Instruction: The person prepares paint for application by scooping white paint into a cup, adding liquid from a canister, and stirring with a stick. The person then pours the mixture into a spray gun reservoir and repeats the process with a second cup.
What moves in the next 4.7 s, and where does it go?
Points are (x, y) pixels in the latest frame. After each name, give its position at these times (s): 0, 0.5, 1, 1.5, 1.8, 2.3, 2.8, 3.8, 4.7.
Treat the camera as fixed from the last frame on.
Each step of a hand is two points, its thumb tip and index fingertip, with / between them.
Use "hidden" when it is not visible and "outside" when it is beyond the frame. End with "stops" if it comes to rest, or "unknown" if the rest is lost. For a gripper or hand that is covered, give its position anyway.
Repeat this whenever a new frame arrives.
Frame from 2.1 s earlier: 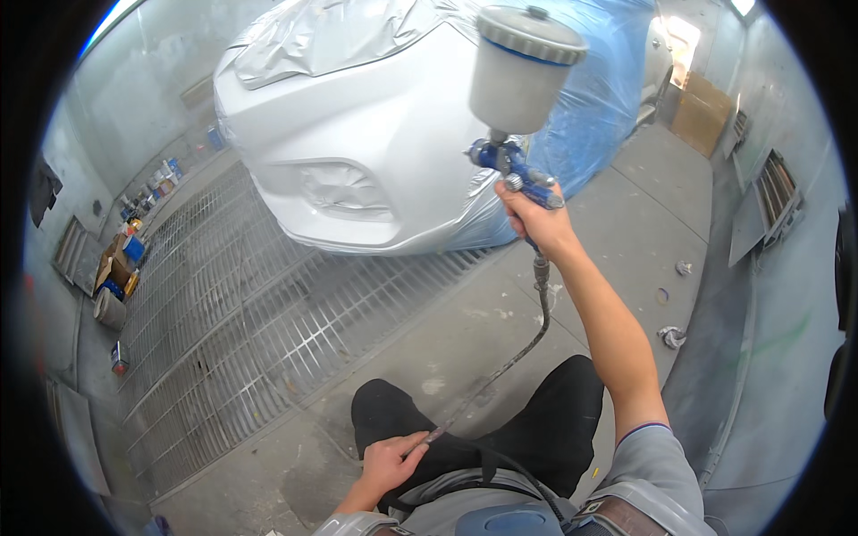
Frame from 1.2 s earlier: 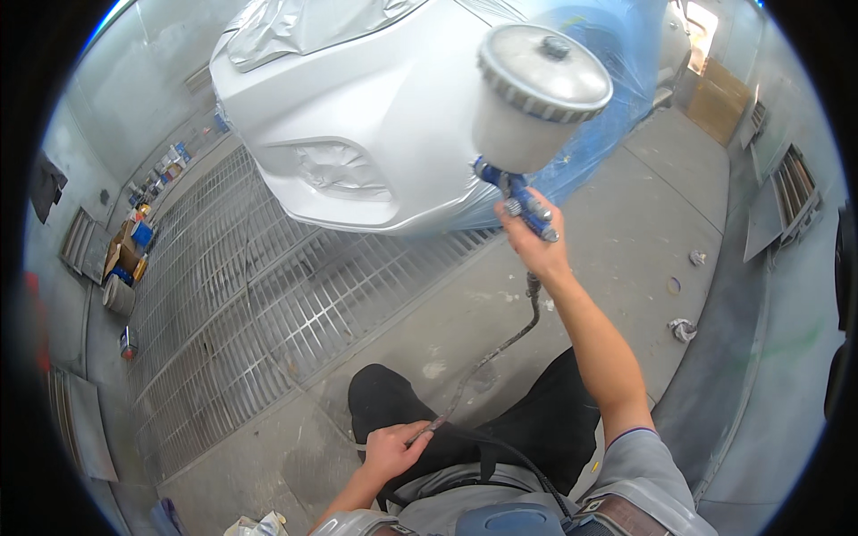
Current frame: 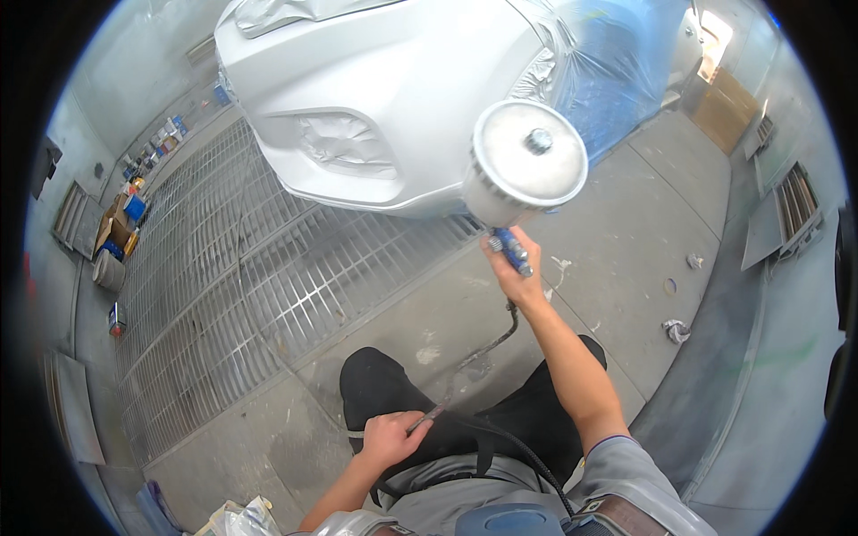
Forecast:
blue spray gun with white reservoir: (501, 214) (547, 201) (477, 247) (523, 234) (445, 266) (575, 217) (561, 219) (561, 174) (601, 140)
air hose: (464, 364) (468, 361) (455, 368) (456, 370) (442, 381) (464, 335) (465, 388) (401, 368) (337, 313)
round spray gun lid: (531, 151) (595, 156) (497, 201) (556, 198) (455, 226) (618, 195) (586, 181) (606, 151) (670, 138)
left hand: (429, 424)/(422, 419) (427, 425)/(420, 421) (428, 424)/(420, 419) (420, 420)/(414, 417) (416, 419)/(410, 415) (423, 386)/(413, 383) (392, 418)/(384, 414) (352, 476)/(342, 477) (335, 473)/(333, 478)
right hand: (486, 239)/(494, 241) (521, 235)/(526, 241) (459, 270)/(471, 271) (501, 262)/(507, 265) (433, 291)/(441, 289) (548, 236)/(543, 235) (547, 250)/(542, 253) (539, 199)/(533, 215) (571, 157)/(559, 163)

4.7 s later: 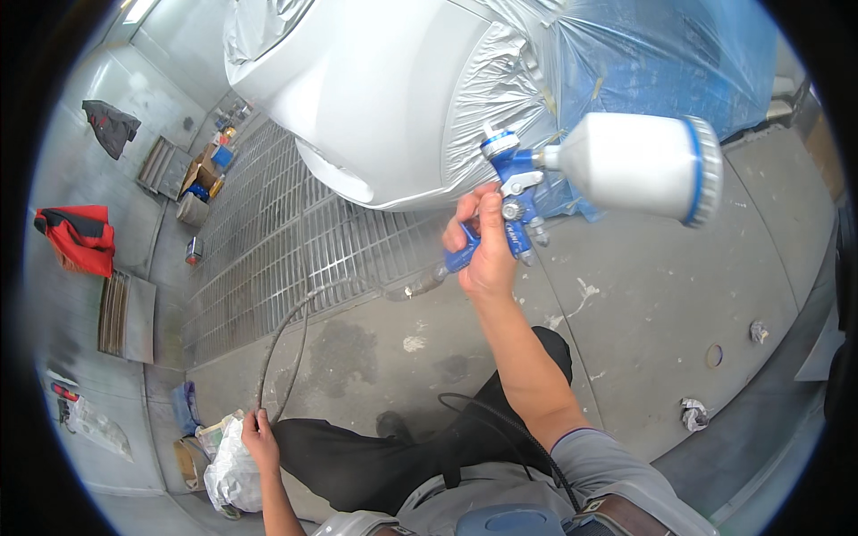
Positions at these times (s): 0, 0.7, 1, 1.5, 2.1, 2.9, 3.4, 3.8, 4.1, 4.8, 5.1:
blue spray gun with white reservoir: (563, 163) (512, 276) (521, 273) (391, 274) hidden hidden hidden (157, 89) (157, 92) (197, 49) (211, 47)
air hose: (308, 297) (344, 374) (356, 368) (302, 379) (257, 221) (57, 162) (103, 126) (137, 118) hidden hidden hidden
round spray gun lid: (702, 172) (555, 245) (571, 241) (459, 252) hidden hidden hidden (161, 71) (153, 91) (201, 45) (210, 43)
left hand: (262, 412)/(264, 415) (287, 415)/(278, 412) (302, 395)/(293, 392) (281, 396)/(273, 387) (166, 344)/(175, 351) (145, 314)/(150, 315) (141, 275)/(142, 279) (143, 113)/(148, 110) (145, 87)/(154, 80) (188, 46)/(189, 42) (205, 40)/(207, 36)
right hand: (490, 193)/(475, 199) (475, 298)/(474, 301) (484, 299)/(487, 304) (356, 319)/(362, 302) unknown

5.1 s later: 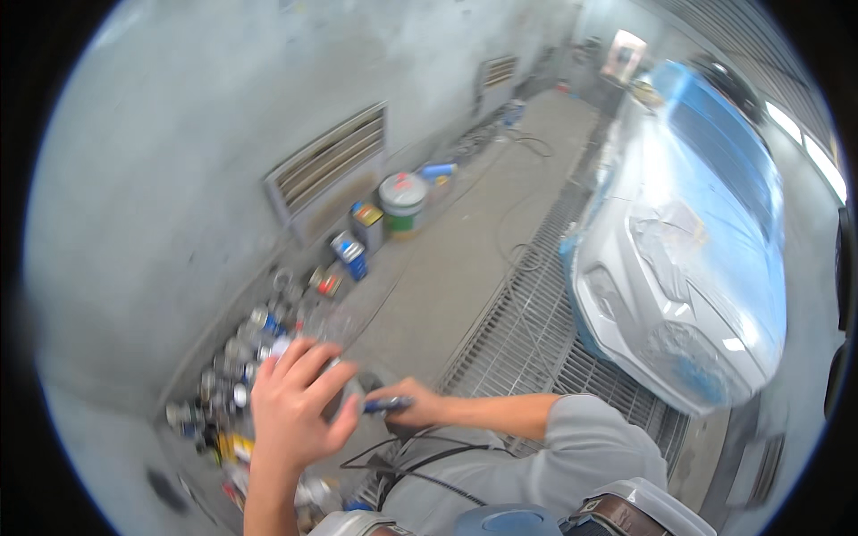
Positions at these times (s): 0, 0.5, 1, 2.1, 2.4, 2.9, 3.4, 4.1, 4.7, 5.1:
blue spray gun with white reservoir: (359, 402) (272, 269) (273, 217) (297, 270) (294, 271) (295, 270) (287, 277) stops
air hose: hidden hidden hidden (341, 334) (336, 331) (336, 336) (324, 316) stops
round spray gun lid: (319, 379) (236, 282) (256, 191) (281, 451) (280, 436) (289, 411) (284, 402) stops
white paper paint strainer: (285, 344) (285, 344) (285, 344) (285, 344) (285, 344) (285, 344) (285, 344) (295, 346) (285, 345) (256, 273)
slotted metal mixing stick: hidden hidden hidden hidden (272, 328) (272, 328) (272, 328) (290, 318) (301, 315) (300, 328)
left hand: (350, 401)/(349, 375) (244, 279)/(257, 250) (248, 231)/(274, 172) (265, 455)/(277, 448) (267, 442)/(276, 435) (277, 414)/(281, 418) (298, 363)/(292, 356) (295, 359)/(296, 356) (283, 357)/(282, 356) (257, 293)/(257, 289)
right hand: (385, 416)/(367, 402) (315, 336)/(296, 316) (309, 281)/(307, 254) (310, 294)/(311, 294) (302, 288)/(305, 289) (302, 288)/(304, 290) (311, 308)/(313, 299) (284, 330)/(290, 327) (293, 324)/(302, 324) (291, 333)/(297, 332)

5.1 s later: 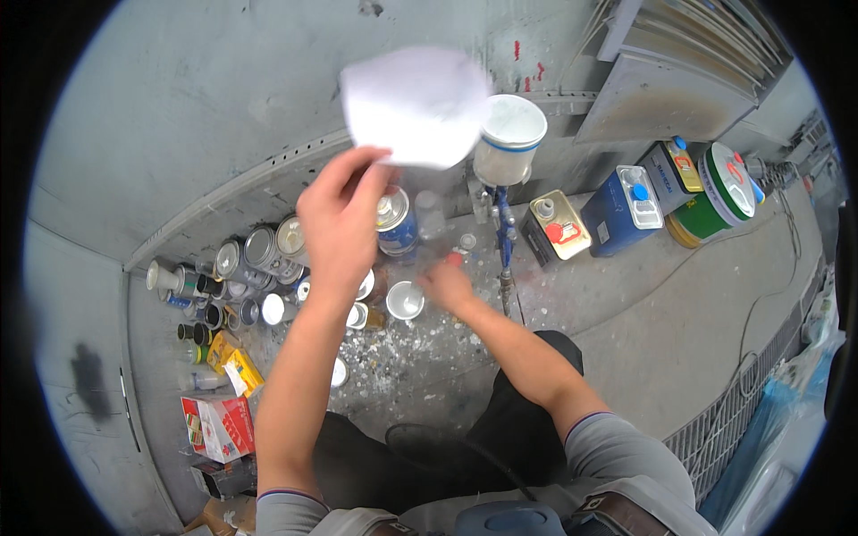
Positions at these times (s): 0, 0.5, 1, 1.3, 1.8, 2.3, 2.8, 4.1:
white paper paint strainer: (413, 107) (510, 106) stops
slotted metal mixing stick: (436, 268) (430, 253) (445, 278) (483, 291) (474, 309) (462, 324) (458, 327) (449, 330)
plastic cup of white paint: (275, 308) (275, 308) (275, 308) (277, 311) (274, 319) (347, 372) (387, 358) (391, 361)
left hand: (380, 170)/(385, 158) (273, 272)/(269, 253) (297, 362)/(288, 357) (300, 316)/(281, 311) (291, 322)/(275, 313) (368, 384)/(347, 356) (397, 366)/(380, 337) (382, 364)/(383, 338)
right hand: (416, 281)/(429, 283) (417, 275)/(428, 277) (424, 295)/(429, 290) (444, 316)/(445, 311) (427, 331)/(425, 323) (425, 349)/(420, 340) (436, 350)/(431, 340) (434, 353)/(428, 344)

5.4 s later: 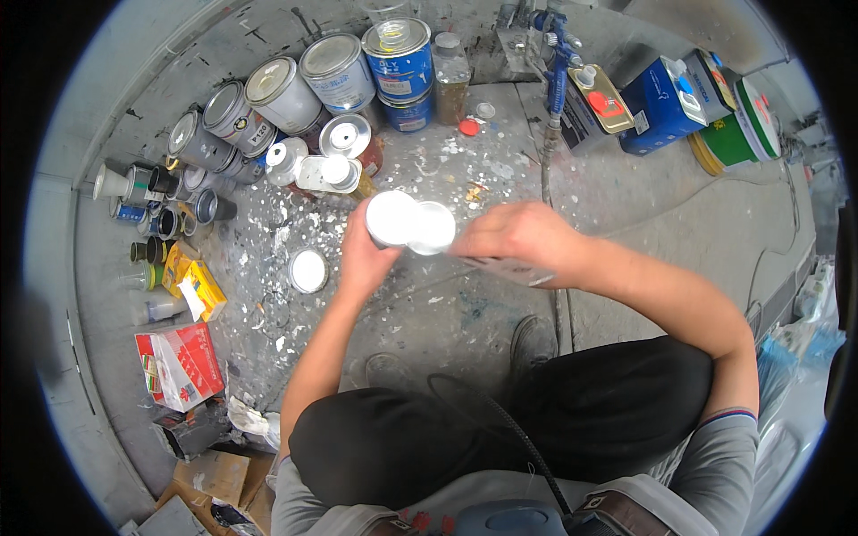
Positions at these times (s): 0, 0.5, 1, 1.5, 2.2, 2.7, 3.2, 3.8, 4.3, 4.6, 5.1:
slotted metal mixing stick: (503, 268) (472, 233) (465, 210) (474, 214) (490, 189) (492, 185) (467, 125) (533, 10) outside outside outside
plastic cup of white paint: (391, 218) (401, 244) (262, 221) (246, 206) stops
clear plastic mixing cup: (433, 228) (433, 228) (433, 228) (433, 228) (433, 226) (433, 227) (445, 229) (518, 141) (517, 129) (540, 103) (533, 82)
dark canister with gold top and red cap: (595, 107) (595, 107) (595, 107) (595, 107) (595, 107) (595, 107) (595, 107) (595, 107) (582, 99) (583, 101) (618, 158)
left hand: (402, 241)/(377, 198) (411, 264)/(393, 217) (288, 228)/(264, 217) (262, 233)/(249, 230) (442, 252)/(429, 208) (448, 253)/(435, 205) (442, 263)/(436, 204) (479, 218)/(453, 132) (493, 226)/(446, 140) (519, 196)/(486, 113) (525, 157)/(503, 102)
right hand: (491, 259)/(457, 250) (463, 237)/(441, 224) (458, 220)/(448, 211) (460, 224)/(451, 213) (468, 206)/(464, 196) (464, 203)/(463, 197) (443, 167)/(473, 178) (656, 79)/(649, 79) (569, 115)/(597, 86) (574, 118)/(599, 87) (619, 168)/(622, 122)

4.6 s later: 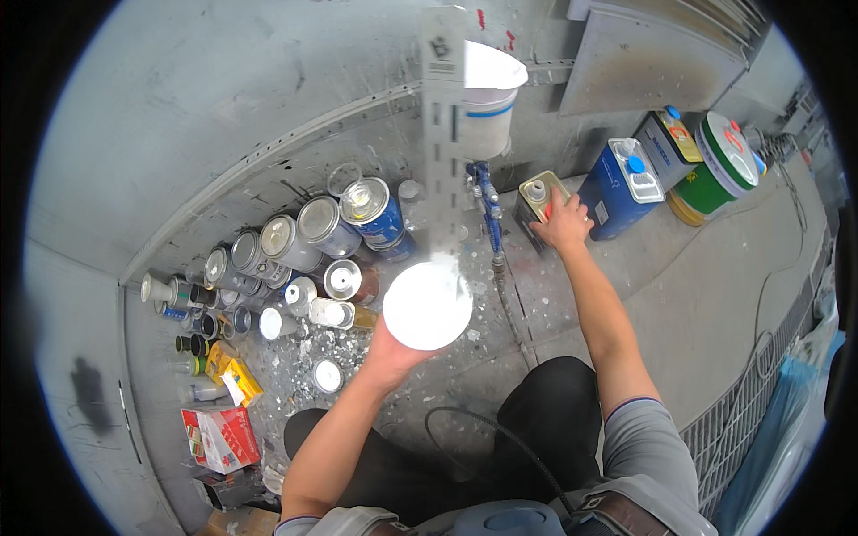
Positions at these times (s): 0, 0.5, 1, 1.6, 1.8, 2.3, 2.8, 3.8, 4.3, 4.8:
slotted metal mixing stick: (444, 134) (457, 146) (430, 140) (414, 140) (436, 143) (477, 164) (484, 166) (486, 169) (491, 168) (496, 166)
clear plastic mixing cup: (428, 306) (429, 279) (421, 277) (403, 286) (419, 297) (431, 309) (432, 306) (434, 301) (438, 300) (442, 299)
dark canister with gold top and red cap: (543, 208) (569, 266) (564, 291) (539, 306) (535, 309) (556, 323) (563, 322) (572, 324) stops
left hand: (445, 346)/(423, 281) (451, 314)/(441, 262) (436, 307)/(441, 255) (429, 310)/(432, 249) (446, 321)/(443, 254) (465, 330)/(459, 262) (471, 329)/(461, 259) (473, 325)/(460, 257) stops
right hand: (536, 227)/(558, 188) (568, 277)/(571, 229) (578, 324)/(563, 256) (559, 346)/(535, 277) (557, 353)/(528, 281) (563, 360)/(521, 297) (560, 353)/(522, 292) (557, 351)/(526, 286) stops

